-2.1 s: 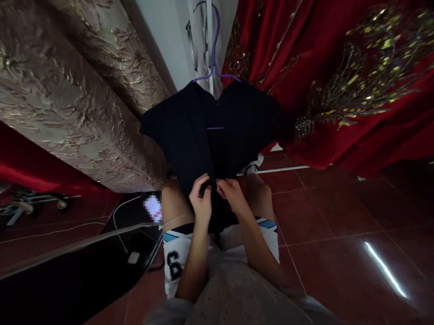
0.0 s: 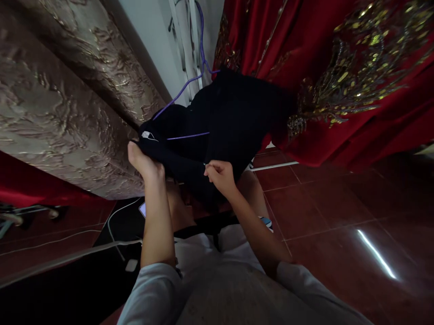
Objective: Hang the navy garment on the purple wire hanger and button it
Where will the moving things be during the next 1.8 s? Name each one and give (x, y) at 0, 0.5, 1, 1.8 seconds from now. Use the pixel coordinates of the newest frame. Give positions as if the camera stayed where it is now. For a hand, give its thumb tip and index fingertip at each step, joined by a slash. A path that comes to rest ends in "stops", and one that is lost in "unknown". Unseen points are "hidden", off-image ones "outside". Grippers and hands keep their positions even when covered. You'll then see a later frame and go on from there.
navy garment: (217, 135) (221, 134) (211, 195) (207, 176)
left hand: (129, 142)/(138, 143) (148, 158)/(155, 157) (191, 177)/(193, 175) unknown
right hand: (206, 168)/(206, 177) (220, 183)/(216, 190) (214, 183)/(215, 179) (209, 128)/(208, 129)

